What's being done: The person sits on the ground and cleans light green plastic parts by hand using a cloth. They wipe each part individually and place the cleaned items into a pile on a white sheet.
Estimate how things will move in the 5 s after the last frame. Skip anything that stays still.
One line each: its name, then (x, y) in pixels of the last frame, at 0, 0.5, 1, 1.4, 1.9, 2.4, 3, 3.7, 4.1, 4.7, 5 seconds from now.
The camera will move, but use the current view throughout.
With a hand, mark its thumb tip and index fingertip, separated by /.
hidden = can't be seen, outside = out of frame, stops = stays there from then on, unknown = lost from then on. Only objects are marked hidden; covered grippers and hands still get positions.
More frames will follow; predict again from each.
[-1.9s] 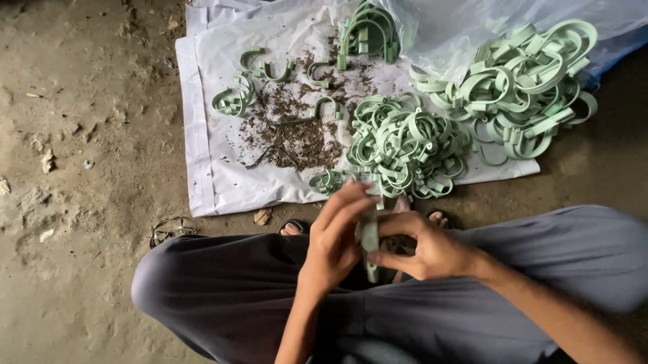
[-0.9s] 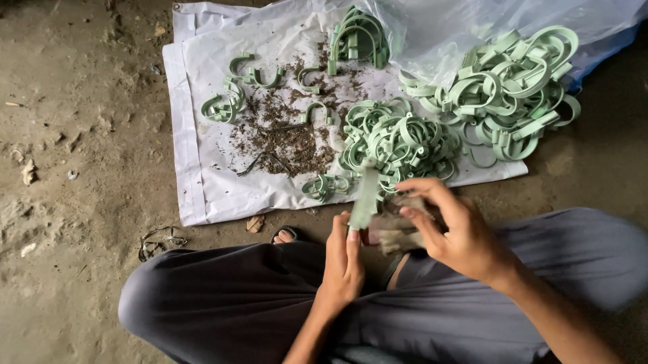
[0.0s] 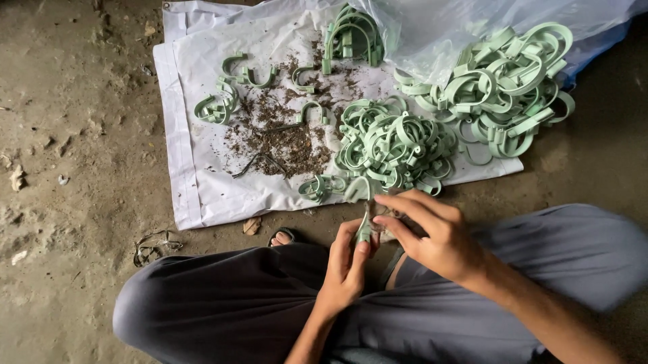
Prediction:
light green U-shaped plastic clamp: (364, 212) (366, 206) (396, 225) (404, 219) (378, 225) (374, 210) (382, 221) (371, 219) (375, 228) (372, 229) (366, 226)
dirty beige cloth rag: (385, 222) (409, 197) (401, 210) (419, 217) (402, 225) (423, 204) (425, 204) (410, 225) (423, 205) (410, 206) (404, 201)
left hand: (364, 242)/(373, 227) (359, 244)/(367, 224) (383, 269)/(387, 248) (388, 273)/(393, 252) (378, 255)/(382, 237) (350, 251)/(367, 244) (360, 254)/(372, 259) (360, 247)/(366, 259) (361, 253)/(369, 260) (362, 261)/(371, 263) (349, 254)/(364, 255)
right hand: (377, 221)/(377, 196) (372, 225)/(375, 222) (401, 198)/(399, 190) (408, 196)/(403, 190) (394, 216)/(389, 207) (377, 238)/(376, 236) (394, 227)/(400, 227) (413, 220)/(416, 199) (387, 239)/(387, 228) (386, 230)/(387, 218) (395, 226)/(385, 215)

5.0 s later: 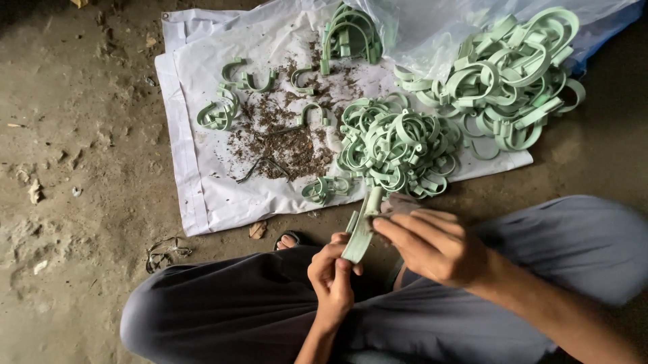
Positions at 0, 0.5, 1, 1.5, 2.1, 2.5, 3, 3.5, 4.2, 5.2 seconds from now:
light green U-shaped plastic clamp: (360, 233) (348, 226) (346, 226) (337, 218) (345, 226) (354, 233) (353, 236) (348, 230) (343, 230) (362, 222)
dirty beige cloth rag: (397, 206) (388, 204) (376, 216) (379, 210) (379, 215) (382, 219) (389, 194) (388, 197) (376, 218) (383, 229)
left hand: (342, 262)/(360, 262) (337, 260)/(347, 271) (335, 259)/(349, 268) (336, 254)/(334, 256) (329, 255)/(347, 265) (342, 261)/(352, 269) (336, 262)/(353, 256) (335, 256)/(349, 265) (332, 251)/(346, 264) (369, 242)/(361, 234)
right hand: (389, 232)/(378, 221) (379, 213)/(380, 205) (384, 200)/(378, 192) (395, 195)/(390, 187) (385, 210)/(382, 199) (383, 202)/(377, 196) (367, 225)/(356, 214) (370, 219)/(355, 214) (368, 216)/(375, 176) (379, 206)/(373, 196)

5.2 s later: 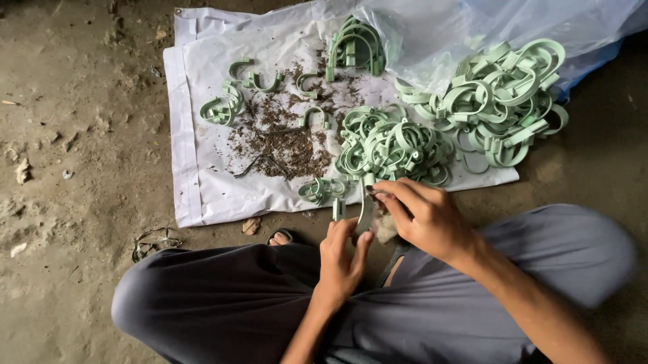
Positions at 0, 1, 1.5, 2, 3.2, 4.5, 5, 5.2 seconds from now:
light green U-shaped plastic clamp: (362, 214) (359, 224) (363, 227) (343, 221) (362, 230) (367, 235) (372, 250) (360, 241)
dirty beige cloth rag: (384, 218) (381, 211) (399, 209) (390, 208) (375, 210) (394, 196) (391, 220) (377, 228)
left hand: (368, 233)/(360, 226) (358, 232)/(359, 232) (357, 234)/(362, 234) (340, 238)/(345, 240) (356, 242)/(357, 233) (361, 248)/(361, 237) (364, 252)/(368, 247) (363, 246)/(370, 246)
right hand: (381, 197)/(377, 187) (381, 203)/(368, 205) (410, 186)/(403, 181) (405, 192)/(390, 190) (391, 201)/(371, 196) (389, 201)/(378, 202) (385, 203)/(375, 202) (371, 205)/(363, 204)

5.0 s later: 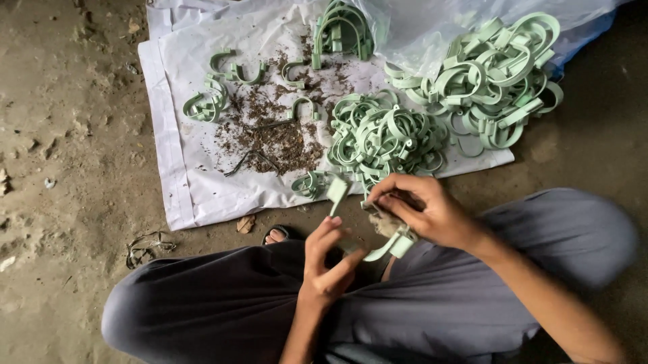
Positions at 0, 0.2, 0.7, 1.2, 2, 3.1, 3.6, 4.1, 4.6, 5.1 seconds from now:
light green U-shaped plastic clamp: (369, 253) (356, 243) (386, 226) (361, 211) (359, 218) (357, 224) (347, 243) (352, 212) (350, 208) (355, 212)
dirty beige cloth rag: (387, 220) (373, 230) (371, 197) (388, 213) (406, 185) (375, 227) (388, 218) (376, 219) (375, 199) (373, 218)
left hand: (360, 255)/(365, 249) (359, 248)/(367, 248) (389, 286)/(387, 252) (363, 242)/(374, 247) (361, 249)/(364, 251) (363, 243)/(369, 258) (366, 260)/(360, 261) (349, 231)/(350, 220) (349, 234)/(346, 224) (353, 236)/(350, 223)
right hand: (380, 203)/(370, 203) (366, 205)/(357, 205) (369, 202)/(372, 189) (388, 194)/(372, 193) (360, 206)/(364, 209) (368, 206)/(361, 203) (386, 190)/(376, 197) (364, 214)/(356, 210) (355, 236)/(350, 229) (373, 203)/(368, 197)

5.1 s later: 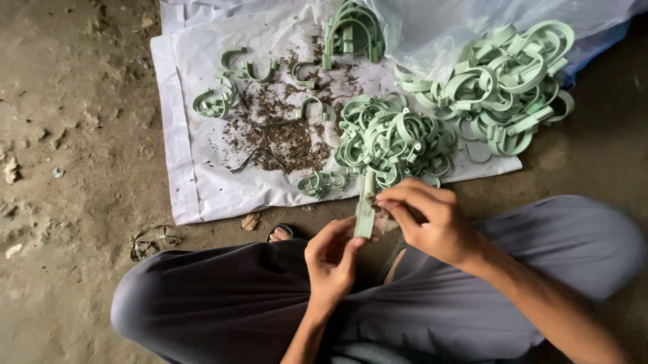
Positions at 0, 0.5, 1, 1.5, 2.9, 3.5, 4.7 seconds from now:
light green U-shaped plastic clamp: (366, 212) (368, 223) (366, 221) (364, 220) (352, 232) (367, 231) (377, 235)
dirty beige cloth rag: (385, 218) (373, 208) (388, 213) (385, 218) (441, 197) (400, 214) (420, 190)
left hand: (363, 236)/(361, 223) (368, 239)/(366, 220) (361, 239)/(359, 241) (353, 242)/(359, 244) (345, 265)/(345, 262) (360, 261)/(363, 256) (358, 257)/(372, 243)
right hand: (385, 203)/(381, 197) (376, 213)/(373, 196) (385, 212)/(379, 206) (384, 209)/(377, 202) (489, 141)/(492, 130) (407, 186)/(403, 183) (406, 203)/(382, 199)

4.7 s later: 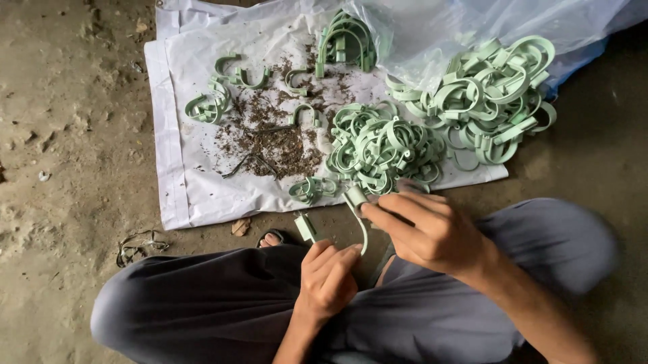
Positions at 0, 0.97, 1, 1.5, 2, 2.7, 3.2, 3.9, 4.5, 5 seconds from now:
light green U-shaped plastic clamp: (362, 241) (385, 262) (384, 262) (370, 237) (380, 234) (359, 226) (378, 233) (375, 237) (344, 250) (360, 211)
dirty beige cloth rag: (403, 196) (368, 238) (369, 238) (383, 221) (377, 202) (371, 232) (374, 208) (410, 191) (391, 232) (383, 233)
left hand: (343, 263)/(357, 249) (352, 260)/(360, 263) (353, 260)/(359, 262) (341, 249)/(343, 240) (379, 269)/(391, 269) (357, 267)/(364, 267) (360, 295)/(350, 245) (352, 253)/(355, 267) (327, 244)/(331, 213) (349, 231)/(354, 235)
right hand: (390, 209)/(367, 205) (365, 221)/(368, 216) (365, 220)/(368, 216) (394, 198)/(398, 201) (401, 205)/(392, 207) (362, 217)/(363, 213) (380, 201)/(383, 199) (433, 149)/(435, 161) (379, 206)/(364, 194) (372, 196)/(366, 200)

